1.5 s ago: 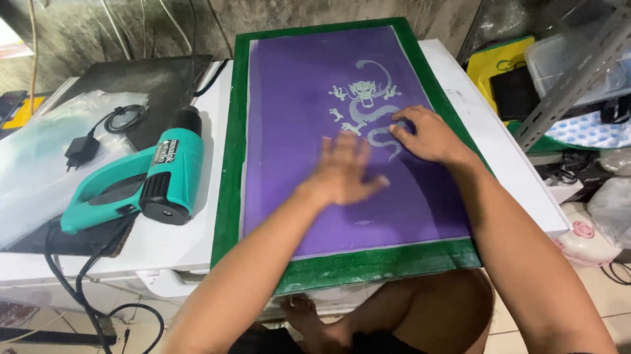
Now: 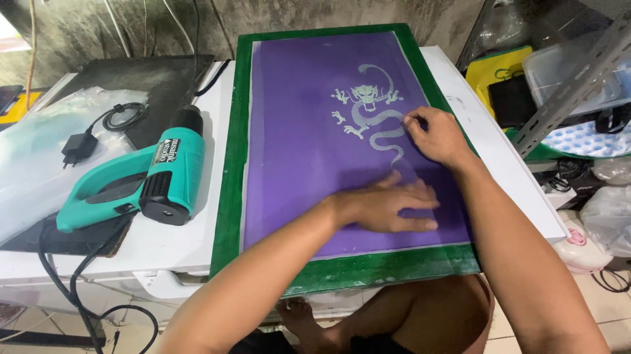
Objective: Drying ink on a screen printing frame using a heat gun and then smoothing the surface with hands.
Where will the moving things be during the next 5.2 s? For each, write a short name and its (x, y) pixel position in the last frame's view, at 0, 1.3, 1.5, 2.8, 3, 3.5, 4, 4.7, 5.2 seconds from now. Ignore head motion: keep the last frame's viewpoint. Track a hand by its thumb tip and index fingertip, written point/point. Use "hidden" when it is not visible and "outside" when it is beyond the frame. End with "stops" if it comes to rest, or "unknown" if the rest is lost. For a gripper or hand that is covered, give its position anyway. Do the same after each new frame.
left hand: (440, 225)/(442, 205) (414, 153)/(436, 163) (378, 150)/(371, 122) (393, 146)/(386, 160) (387, 165)/(378, 134) (425, 221)/(416, 179) (447, 240)/(424, 185) (388, 163)/(366, 132) (447, 261)/(455, 228)
right hand: (405, 118)/(405, 119) (417, 115)/(413, 118) (416, 113)/(413, 116) (419, 115)/(415, 117) (419, 115)/(414, 118) (418, 117)/(413, 117) (416, 119)/(412, 118) (419, 119)/(413, 118) (422, 112)/(419, 117)

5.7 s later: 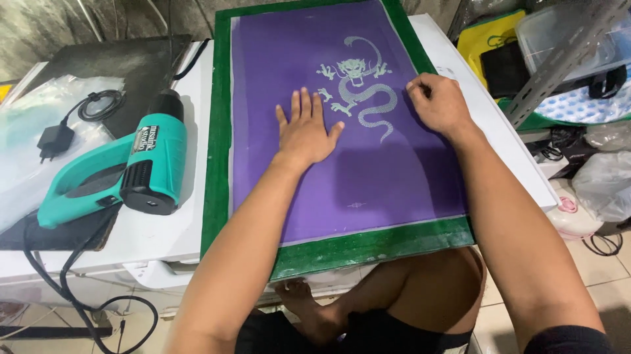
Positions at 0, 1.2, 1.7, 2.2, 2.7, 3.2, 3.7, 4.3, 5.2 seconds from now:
left hand: (341, 124)/(315, 97) (320, 95)/(310, 79) (375, 128)/(361, 90) (369, 142)/(372, 125) (297, 107)/(268, 99) (372, 144)/(362, 108) (352, 122)/(349, 106) (326, 110)/(304, 80) (343, 122)/(329, 102)
right hand: (412, 84)/(408, 87) (314, 170)/(307, 150) (409, 84)/(426, 66) (354, 102)/(343, 105) (391, 88)/(400, 79) (361, 103)/(356, 110) (371, 110)/(365, 95) (382, 105)/(390, 85) (359, 118)/(364, 98)

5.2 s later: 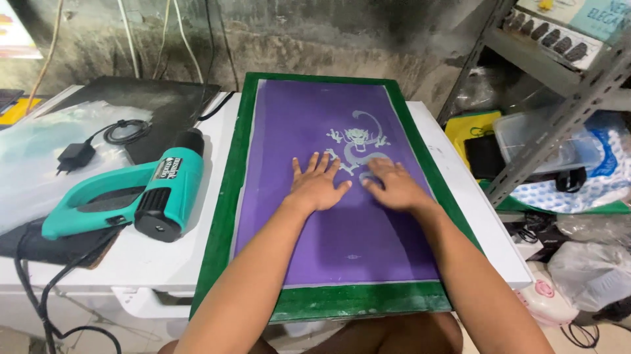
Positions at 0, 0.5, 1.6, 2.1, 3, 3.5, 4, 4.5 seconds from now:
right hand: (363, 179)/(367, 162) (362, 180)/(372, 160) (348, 189)/(359, 165) (348, 188)/(358, 165) (354, 190)/(354, 177) stops

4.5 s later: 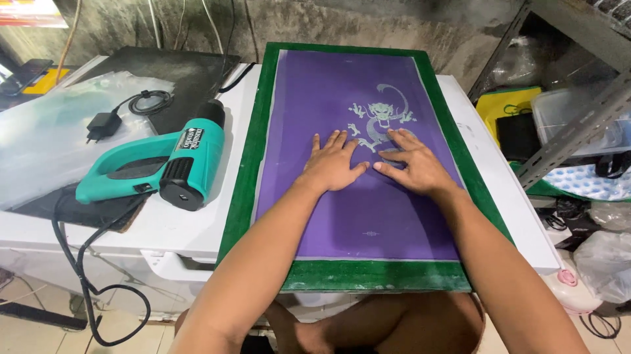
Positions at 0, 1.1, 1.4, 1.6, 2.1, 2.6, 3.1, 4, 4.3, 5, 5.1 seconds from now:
left hand: (369, 162)/(357, 142) (368, 163)/(357, 142) (369, 163)/(357, 141) (368, 163)/(357, 142) (373, 167)/(384, 143) (388, 174)/(382, 152) (320, 134)/(298, 121) (383, 170)/(372, 148) (378, 169)/(371, 147) stops
right hand: (375, 167)/(378, 155) (369, 170)/(373, 148) (375, 170)/(379, 151) (373, 170)/(381, 151) (375, 166)/(383, 149) (374, 162)/(382, 142) (430, 143)/(453, 135) (380, 155)/(388, 139) (403, 147)/(413, 134) (379, 164)/(383, 145) (379, 162)/(382, 144)

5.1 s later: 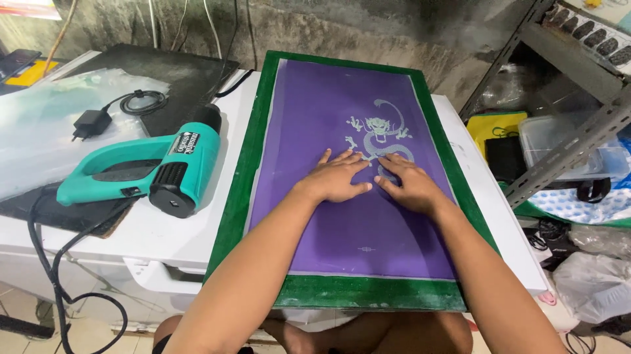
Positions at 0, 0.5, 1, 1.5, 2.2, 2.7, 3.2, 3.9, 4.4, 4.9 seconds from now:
left hand: (370, 184)/(368, 162) (364, 173)/(357, 155) (353, 154)/(335, 128) (386, 178)/(373, 164) (366, 167)/(359, 153) (357, 161)/(347, 145) (387, 181)/(377, 152) (343, 157)/(335, 140) unknown
right hand: (376, 177)/(378, 159) (388, 167)/(399, 152) (383, 170)/(390, 145) (382, 162)/(382, 150) (357, 173)/(357, 156) (410, 156)/(424, 147) (421, 142)/(427, 136) (373, 172)/(379, 155) (403, 161)/(411, 149) (404, 161)/(411, 149)

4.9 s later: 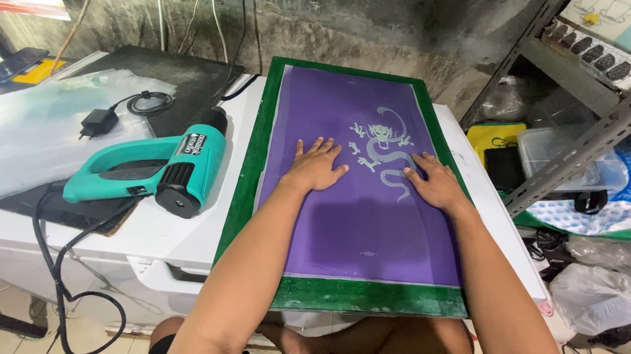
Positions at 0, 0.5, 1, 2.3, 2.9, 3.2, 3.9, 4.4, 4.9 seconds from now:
left hand: (345, 166)/(339, 148) (344, 166)/(339, 148) (345, 166)/(339, 148) (344, 166)/(339, 148) (344, 166)/(339, 149) (345, 166)/(339, 149) (358, 190)/(352, 168) (361, 196)/(356, 172) (362, 208)/(357, 182)
right hand: (405, 168)/(412, 157) (405, 168)/(412, 157) (404, 168)/(412, 156) (405, 169)/(412, 157) (405, 169)/(412, 157) (405, 169)/(412, 158) (401, 177)/(405, 163) (391, 179)/(401, 164) (393, 192)/(404, 175)

